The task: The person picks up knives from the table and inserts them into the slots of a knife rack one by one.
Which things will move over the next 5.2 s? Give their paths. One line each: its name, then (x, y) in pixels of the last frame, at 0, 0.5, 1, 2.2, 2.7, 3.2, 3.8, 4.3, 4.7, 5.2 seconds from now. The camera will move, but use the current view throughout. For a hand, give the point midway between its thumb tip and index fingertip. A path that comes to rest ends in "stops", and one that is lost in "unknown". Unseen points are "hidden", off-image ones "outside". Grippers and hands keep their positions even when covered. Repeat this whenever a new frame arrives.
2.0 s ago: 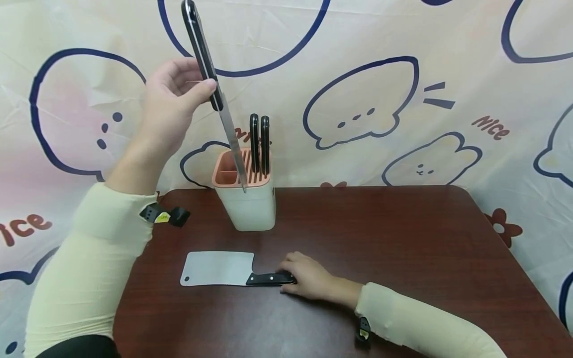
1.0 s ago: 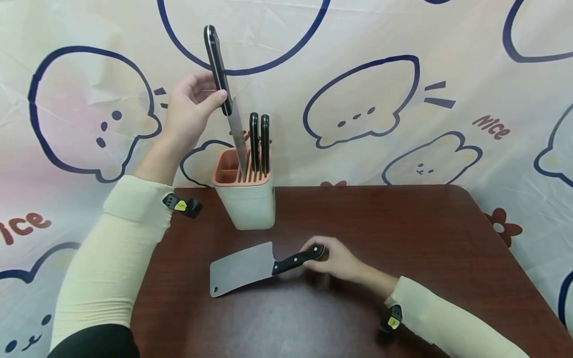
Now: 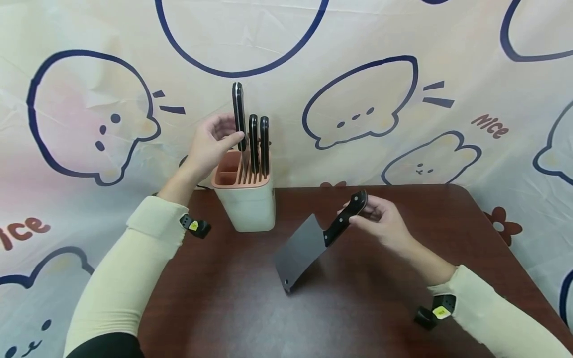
black-handled kitchen knife: (241, 139) (244, 150) (245, 155) stops
black-handled cleaver: (318, 239) (351, 218) (363, 205) (347, 197) (332, 194) (324, 192) (322, 195) (316, 198) (290, 195) (256, 177)
left hand: (234, 127) (237, 140) (238, 147) (244, 140) (284, 161) (314, 182) (320, 181) (313, 181) (286, 177) (249, 160)
right hand: (342, 212) (369, 191) (375, 176) (354, 166) (335, 164) (325, 161) (321, 161) (319, 160) (314, 160) (297, 169)

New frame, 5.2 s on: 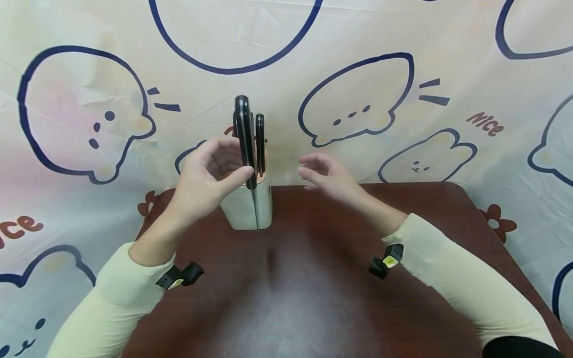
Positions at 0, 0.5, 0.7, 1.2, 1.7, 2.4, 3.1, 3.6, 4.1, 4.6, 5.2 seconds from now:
black-handled cleaver: (251, 175) (221, 158) (212, 148) (204, 124) (204, 110) (204, 92) (211, 103) (223, 130) (230, 146) (232, 155) (233, 159)
left hand: (244, 158) (210, 135) (203, 125) (194, 98) (192, 83) (191, 63) (200, 79) (214, 110) (221, 133) (223, 145) (224, 152)
right hand: (293, 167) (269, 172) (262, 171) stops

